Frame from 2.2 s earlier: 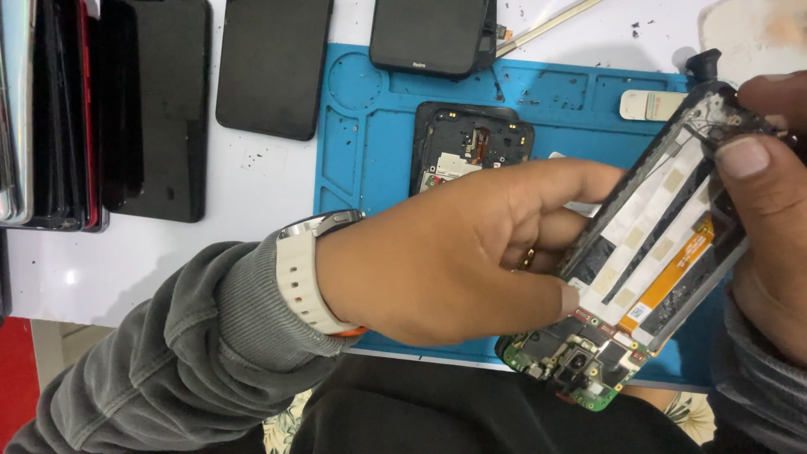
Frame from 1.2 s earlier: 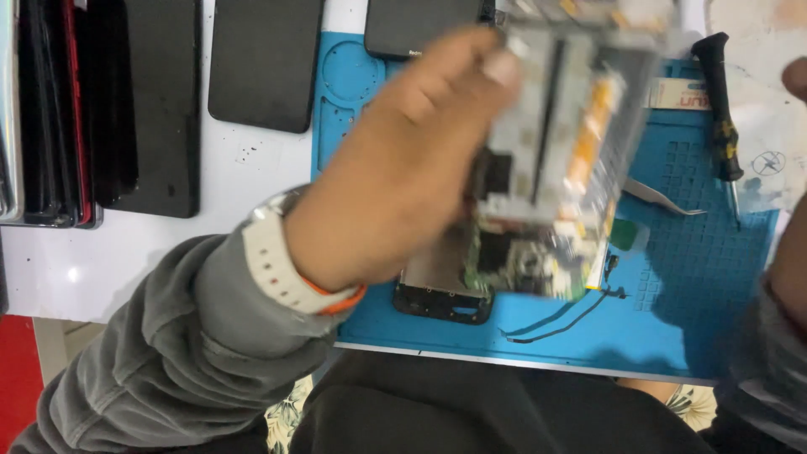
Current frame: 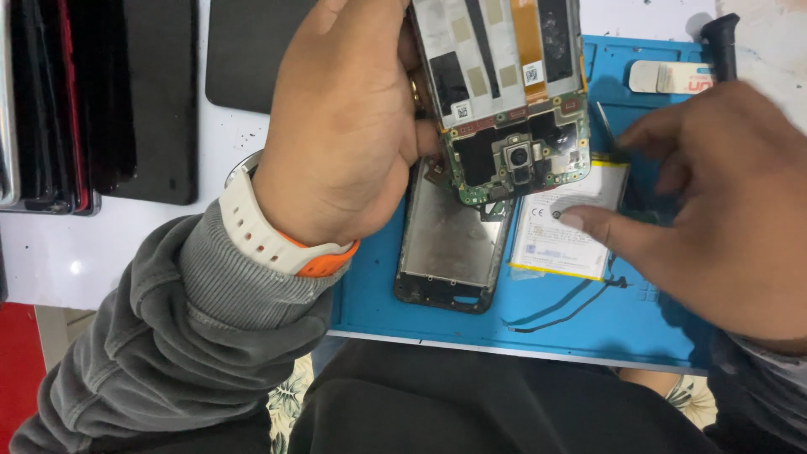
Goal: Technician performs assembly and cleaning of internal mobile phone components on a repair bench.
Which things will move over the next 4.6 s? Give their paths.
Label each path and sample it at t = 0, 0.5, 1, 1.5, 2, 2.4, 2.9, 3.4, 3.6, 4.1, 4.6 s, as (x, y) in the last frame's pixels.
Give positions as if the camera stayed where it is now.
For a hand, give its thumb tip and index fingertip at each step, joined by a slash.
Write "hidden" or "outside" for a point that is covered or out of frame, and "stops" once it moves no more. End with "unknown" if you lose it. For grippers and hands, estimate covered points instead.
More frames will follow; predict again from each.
opened phone chassis with orange flex cable: (498, 57) (479, 56) (481, 45) (590, 188) (604, 203) (597, 219) (594, 230) (589, 222) (580, 238) (575, 255) (572, 255)
tiny round vibration motor: hidden hidden hidden (755, 131) (708, 139) hidden hidden hidden hidden (627, 179) hidden
left hand: outside/(457, 23) outside outside (560, 105)/(532, 167) (587, 142)/(570, 197) (584, 141)/(598, 188) (591, 161)/(629, 195) (584, 163)/(591, 218) (585, 179)/(586, 230) (582, 190)/(558, 237) (580, 186)/(594, 226)
right hand: (584, 225)/(634, 137) (494, 241)/(462, 242) (513, 272)/(515, 259) (757, 141)/(765, 122) (727, 146)/(736, 117) (701, 181)/(690, 156) (667, 185)/(664, 158) (766, 142)/(737, 138) (728, 160)/(715, 155) (659, 185)/(634, 159) (655, 193)/(617, 153)

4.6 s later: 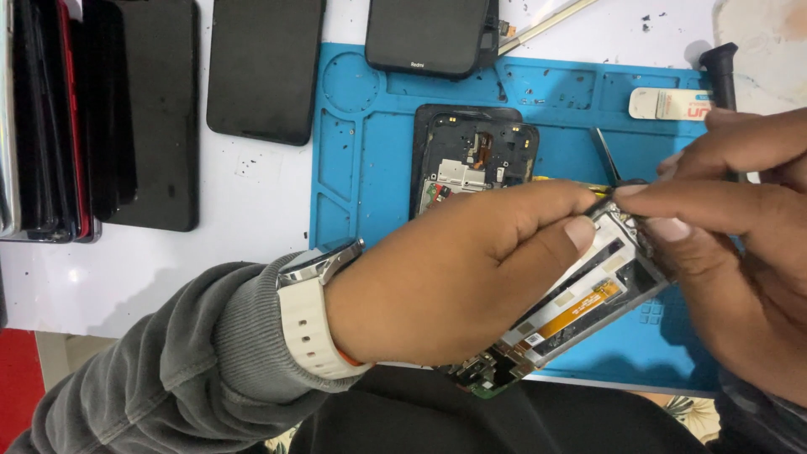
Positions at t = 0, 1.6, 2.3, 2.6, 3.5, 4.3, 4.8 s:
opened phone chassis with orange flex cable: (580, 290) (562, 259) (496, 152) (456, 85) (469, 118) (588, 235) (588, 245)
small green charging circuit board: hidden hidden hidden hidden (711, 162) (668, 168) (676, 163)
left hand: (588, 227)/(602, 262) (577, 181)/(568, 236) unknown
right hand: (662, 227)/(623, 186) (645, 220)/(622, 141) (662, 204)/(643, 154) (525, 268)/(541, 195) (734, 201)/(725, 198) (753, 184)/(754, 157) (762, 191)/(744, 166)

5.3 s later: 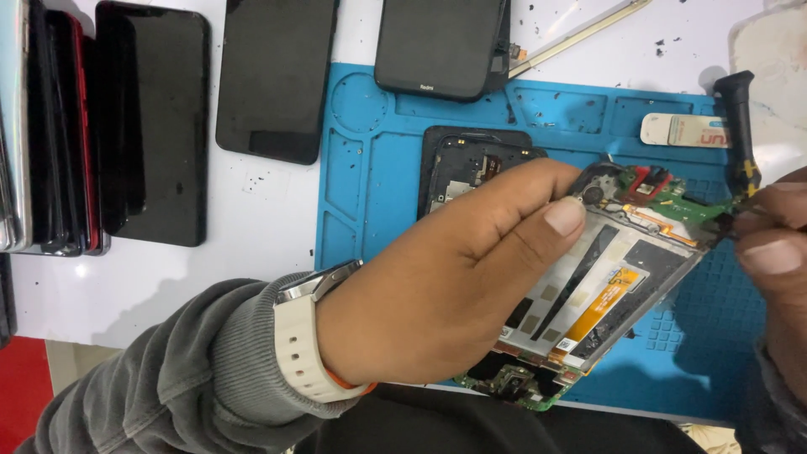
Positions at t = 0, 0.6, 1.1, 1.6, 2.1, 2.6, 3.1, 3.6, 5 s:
opened phone chassis with orange flex cable: (589, 288) (586, 282) (586, 286) (586, 304) (589, 316) (587, 333) (599, 319) (601, 315) (604, 335)
small green charging circuit board: (675, 199) (669, 211) (662, 216) (662, 235) (653, 247) (636, 273) (639, 246) (650, 245) (646, 268)
tiny round vibration motor: (593, 194) (592, 192) (593, 201) (603, 223) (606, 242) hidden hidden hidden hidden
left hand: (573, 205)/(545, 261) (571, 205)/(599, 245) (575, 211)/(615, 244) (588, 233)/(626, 257) (595, 255)/(588, 294) (609, 276)/(590, 292) (598, 247)/(546, 280) (597, 245)/(552, 279) (612, 281)/(561, 299)
right hand: (754, 232)/(736, 208) (711, 262)/(744, 209) (689, 259)/(721, 209) (657, 269)/(688, 185) (643, 280)/(657, 213) (621, 297)/(630, 232) (690, 259)/(696, 206) (710, 263)/(703, 208) (651, 277)/(662, 246)

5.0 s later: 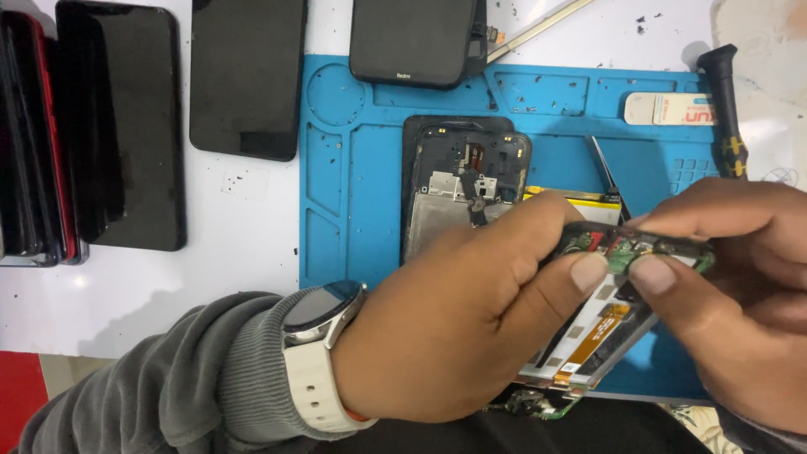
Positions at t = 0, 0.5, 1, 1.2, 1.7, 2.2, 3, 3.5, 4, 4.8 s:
opened phone chassis with orange flex cable: (593, 322) (590, 321) (615, 317) (618, 310) (618, 303) (647, 299) (633, 300) (626, 302) (603, 309) (599, 321)
small green charging circuit board: (633, 251) (627, 225) (646, 219) (659, 215) (669, 211) (688, 183) (671, 189) (684, 201) (663, 223) (652, 244)
tiny round vibration motor: hidden hidden (591, 227) (599, 223) (603, 221) (635, 191) (615, 197) (621, 202) (598, 224) (586, 242)
left hand: (595, 265)/(546, 286) (584, 233)/(527, 274) (591, 278)/(617, 275) (595, 270)/(650, 243) (590, 251)/(642, 245) (584, 361)/(668, 173) (594, 327)/(651, 158) (572, 282)/(620, 178) (568, 242)/(608, 216) (576, 270)/(600, 230)
right hand: (640, 260)/(649, 228) (636, 231)/(646, 207) (661, 225)/(668, 209) (680, 228)/(678, 214) (689, 248)/(691, 233) (710, 217)/(709, 199) (694, 221)/(696, 201) (703, 239)/(700, 222) (674, 274)/(669, 246) (661, 295)/(667, 256)

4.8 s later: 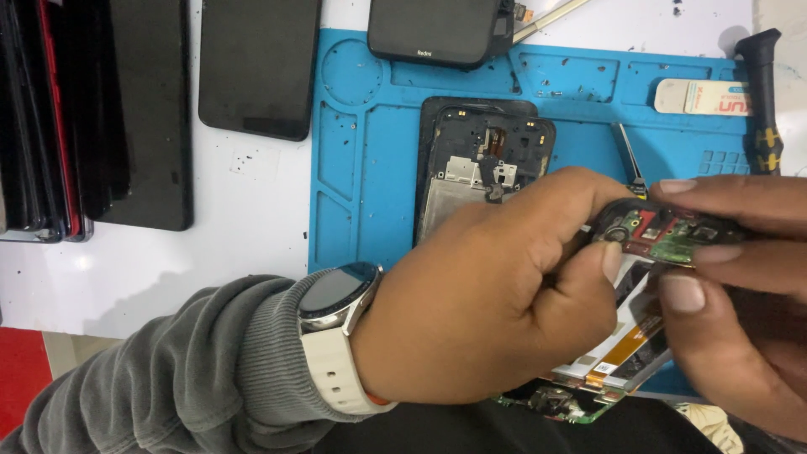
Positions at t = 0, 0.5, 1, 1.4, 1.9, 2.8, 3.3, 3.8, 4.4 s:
opened phone chassis with orange flex cable: (622, 318) (621, 315) (625, 316) (634, 314) (636, 321) (641, 314) (642, 314) (640, 314) (635, 317)
small green charging circuit board: (678, 240) (677, 235) (691, 249) (689, 254) (680, 266) (673, 277) (670, 281) (662, 277) (661, 271)
tiny round vibration motor: (617, 235) (618, 230) (611, 240) (612, 256) (600, 267) hidden hidden hidden hidden
left hand: (608, 263)/(630, 222) (614, 260)/(613, 243) (623, 268)/(605, 244) (631, 285)/(598, 252) (634, 288)/(600, 248) (631, 302)/(628, 250) (629, 303)/(629, 266) (625, 303)/(618, 258) (621, 300)/(612, 253)
right hand: (686, 292)/(695, 252) (689, 286)/(698, 260) (689, 286)/(744, 218) (688, 288)/(734, 229) (686, 294)/(722, 237) (690, 300)/(708, 252) (688, 304)/(705, 256) (686, 302)/(694, 256) (681, 298)/(678, 244)

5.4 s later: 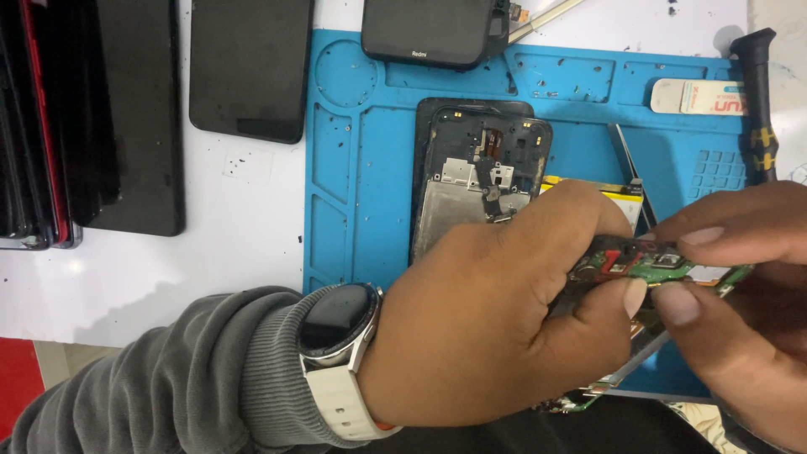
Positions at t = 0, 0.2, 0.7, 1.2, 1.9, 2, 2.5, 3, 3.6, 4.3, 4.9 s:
opened phone chassis with orange flex cable: (633, 318) (633, 316) (634, 314) (635, 314) (636, 312) (637, 312) (636, 313) (637, 311) (638, 313) (622, 322) (603, 332)
small green charging circuit board: (662, 267) (658, 267) (659, 268) (659, 267) (657, 265) (657, 265) (657, 267) (656, 268) (656, 269) (658, 262) (653, 253)
left hand: (628, 297)/(610, 244) (623, 292)/(607, 246) (617, 293)/(612, 249) (618, 296)/(611, 249) (625, 293)/(610, 243) (623, 292)/(610, 242) (621, 292)/(613, 243) (616, 292)/(614, 248) (616, 296)/(612, 252) (615, 287)/(602, 252) (629, 274)/(597, 262)
right hand: (672, 297)/(688, 246) (666, 299)/(685, 244) (669, 294)/(683, 244) (670, 293)/(686, 245) (665, 299)/(686, 241) (665, 298)/(687, 244) (662, 299)/(684, 242) (663, 294)/(684, 247) (658, 294)/(682, 248) (670, 282)/(678, 230) (664, 278)/(666, 224)

